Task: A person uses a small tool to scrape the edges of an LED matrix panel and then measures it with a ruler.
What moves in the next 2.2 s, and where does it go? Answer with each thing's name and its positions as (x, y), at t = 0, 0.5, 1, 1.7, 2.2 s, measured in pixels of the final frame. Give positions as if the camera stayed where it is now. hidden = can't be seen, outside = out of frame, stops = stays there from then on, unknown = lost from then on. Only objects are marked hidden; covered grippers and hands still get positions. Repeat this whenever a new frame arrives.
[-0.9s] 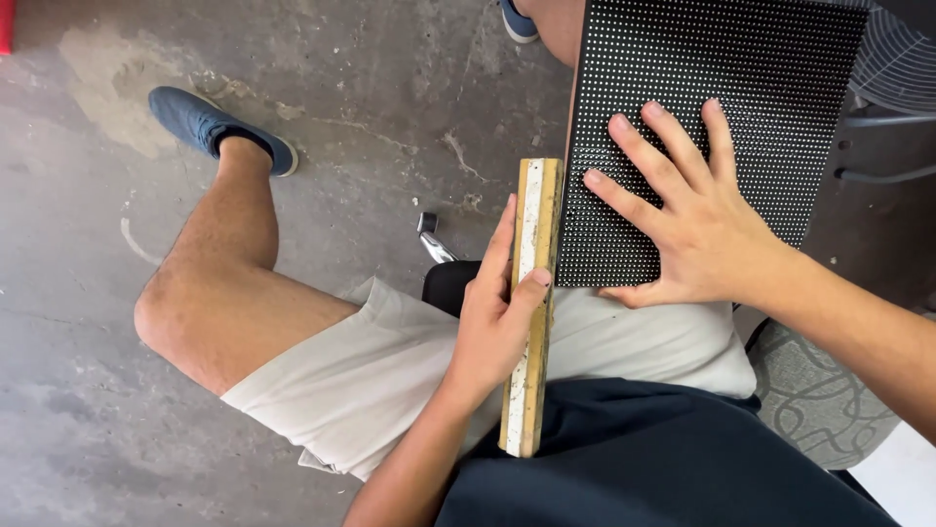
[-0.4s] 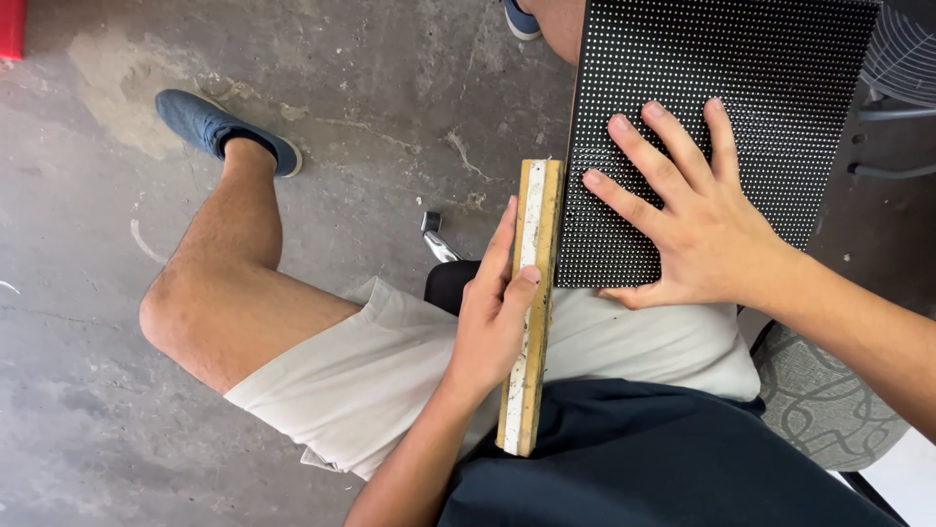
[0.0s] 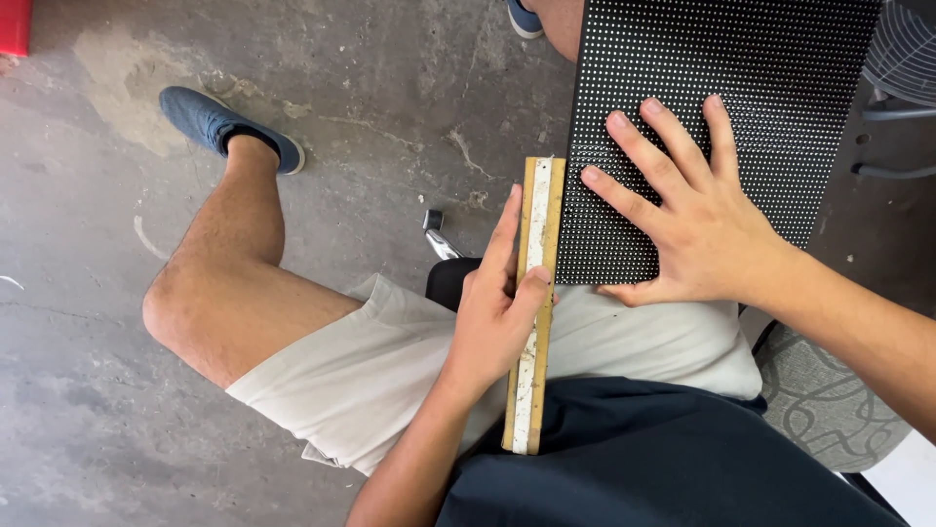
wooden sanding block with white stripe: (534, 305) (534, 319) (542, 332) (550, 339) (542, 312)

